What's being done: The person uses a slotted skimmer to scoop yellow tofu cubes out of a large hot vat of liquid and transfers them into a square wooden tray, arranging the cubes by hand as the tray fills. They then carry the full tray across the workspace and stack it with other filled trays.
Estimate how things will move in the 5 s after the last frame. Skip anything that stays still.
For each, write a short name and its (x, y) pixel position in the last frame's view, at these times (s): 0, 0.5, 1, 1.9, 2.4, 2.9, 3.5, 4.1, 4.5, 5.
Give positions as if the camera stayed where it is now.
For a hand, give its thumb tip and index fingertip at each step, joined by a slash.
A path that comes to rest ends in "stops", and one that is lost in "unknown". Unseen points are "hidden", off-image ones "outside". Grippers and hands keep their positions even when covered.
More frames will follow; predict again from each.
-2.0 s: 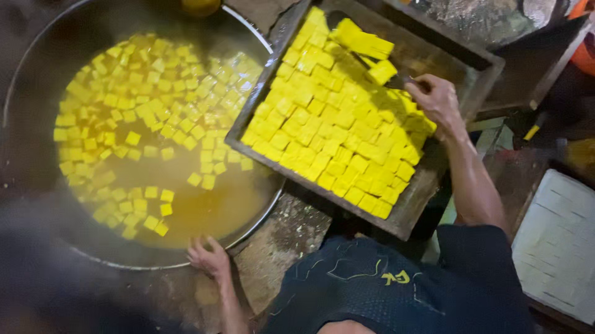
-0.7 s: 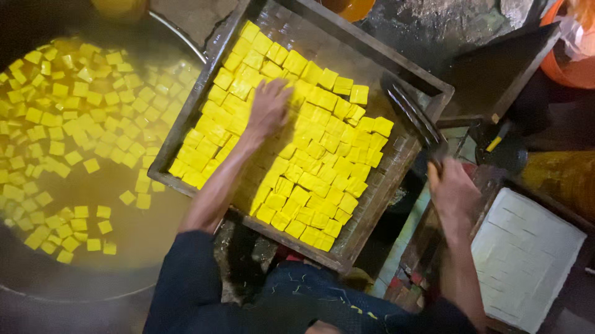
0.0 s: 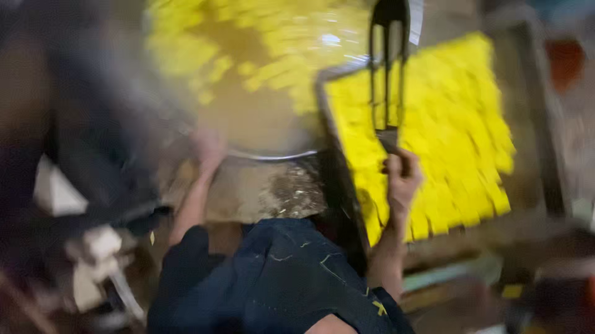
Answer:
black slotted skimmer: (390, 83) (264, 98) (205, 45) (498, 225) (530, 237) (513, 271) (482, 307) (548, 210) (282, 81) (255, 74)
left hand: (221, 130)/(210, 117) (233, 134)/(223, 124) (232, 138)/(223, 131) (279, 129)/(277, 120) (391, 157)/(399, 150) (480, 232)/(502, 233) (537, 210)/(559, 211) (378, 146)/(374, 132) (221, 118)/(205, 100) (232, 125)/(216, 113)
right hand: (392, 155)/(394, 148) (269, 110)/(283, 111) (221, 56)/(232, 62) (497, 266)/(502, 268) (524, 274)/(536, 285) (492, 312)/(499, 315) outside (513, 261)/(508, 266) (311, 125)/(315, 120) (257, 86)/(268, 101)

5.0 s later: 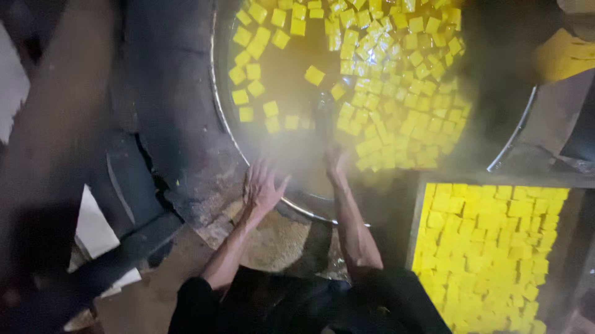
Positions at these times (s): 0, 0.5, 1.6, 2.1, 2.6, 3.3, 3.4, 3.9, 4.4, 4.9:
black slotted skimmer: (325, 121) (335, 51) (358, 117) (414, 98) (540, 264) (502, 231) (496, 225) (462, 195) (363, 105) (363, 30)
left hand: (292, 175)/(276, 153) (289, 175)/(276, 159) (283, 179)/(275, 167) (279, 178)/(270, 167) (403, 233)/(413, 219) (408, 240)/(418, 224) (410, 239)/(418, 223) (352, 195)/(347, 174) (305, 198)/(289, 167) (300, 202)/(289, 179)
right hand: (325, 137)/(326, 149) (333, 79)/(334, 86) (354, 132)/(353, 139) (401, 142)/(396, 139) (535, 291)/(530, 291) (516, 275)/(525, 282) (516, 277)/(524, 283) (455, 230)/(457, 221) (352, 142)/(360, 145) (362, 59)/(361, 70)

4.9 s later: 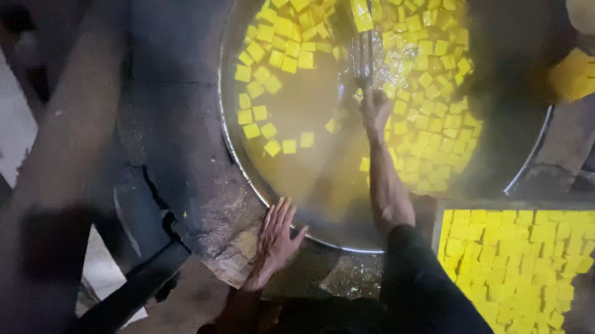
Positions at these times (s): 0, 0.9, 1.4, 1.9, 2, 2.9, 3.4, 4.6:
black slotted skimmer: (364, 54) (301, 70) (486, 185) outside (562, 331) outside (347, 173) (519, 295)
left hand: (305, 228)/(293, 204) (297, 224)/(289, 205) (294, 221)/(283, 203) (433, 299)/(446, 281) (427, 295)/(438, 274) (431, 274)/(439, 249) (304, 224)/(293, 199) (285, 222)/(278, 209)
right hand: (365, 83)/(364, 92) (299, 95)/(297, 99) (472, 235)/(469, 230) outside outside (532, 320)/(534, 316) (351, 196)/(351, 205) (508, 331)/(505, 329)

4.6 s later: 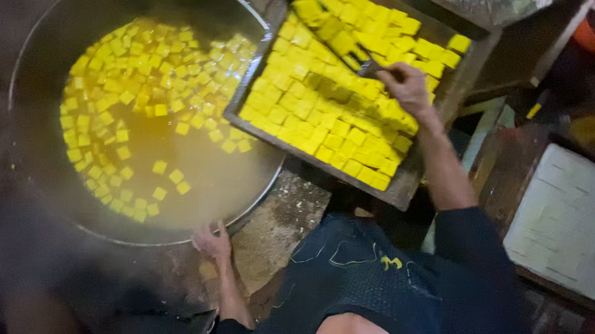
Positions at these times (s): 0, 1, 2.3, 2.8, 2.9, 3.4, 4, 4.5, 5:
black slotted skimmer: (349, 51) (515, 84) (551, 227) (554, 211) (557, 207) hidden hidden hidden hidden
square wooden tray of yellow tofu: (358, 83) (358, 83) (358, 83) (358, 83) (358, 83) (358, 83) (332, 93) (348, 96) outside
left hand: (220, 217)/(207, 216) (417, 34)/(428, 14) (403, 97)/(392, 99) (456, 32)/(447, 23) (456, 40)/(460, 15) (311, 193)/(295, 202) (304, 181)/(298, 191) (297, 179)/(294, 193) (346, 69)/(338, 94)
right hand: (379, 74)/(383, 75) (512, 131)/(515, 135) (526, 228)/(516, 238) (544, 224)/(542, 229) (556, 197)/(556, 201) (472, 23)/(478, 9) (425, 58)/(431, 47) (392, 32)/(393, 35) outside

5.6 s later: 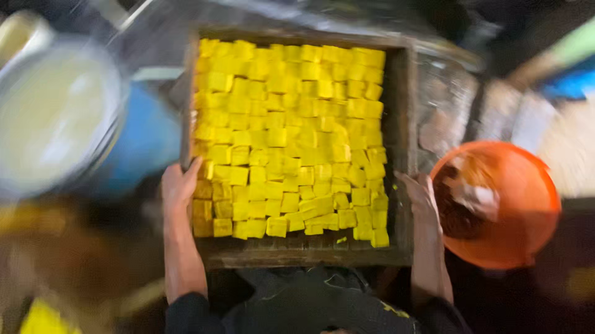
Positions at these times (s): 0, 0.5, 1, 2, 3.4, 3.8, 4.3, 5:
square wooden tray of yellow tofu: (299, 148) (441, 54) outside outside outside outside outside outside
left hand: (200, 159)/(191, 163) (357, 10)/(333, 18) outside outside outside outside outside outside
right hand: (399, 175)/(405, 175) (492, 149)/(488, 148) (566, 167)/(559, 170) outside outside outside outside outside

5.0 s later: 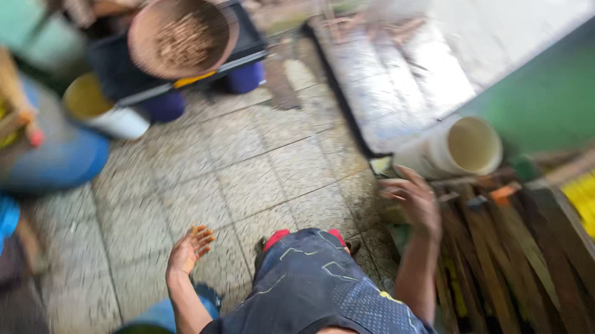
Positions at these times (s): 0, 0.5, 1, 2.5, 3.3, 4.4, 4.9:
left hand: (199, 234)/(190, 243) (101, 298)/(115, 302) (176, 297)/(188, 294) outside outside unknown
right hand: (399, 186)/(399, 172) (258, 190)/(263, 189) outside outside outside unknown

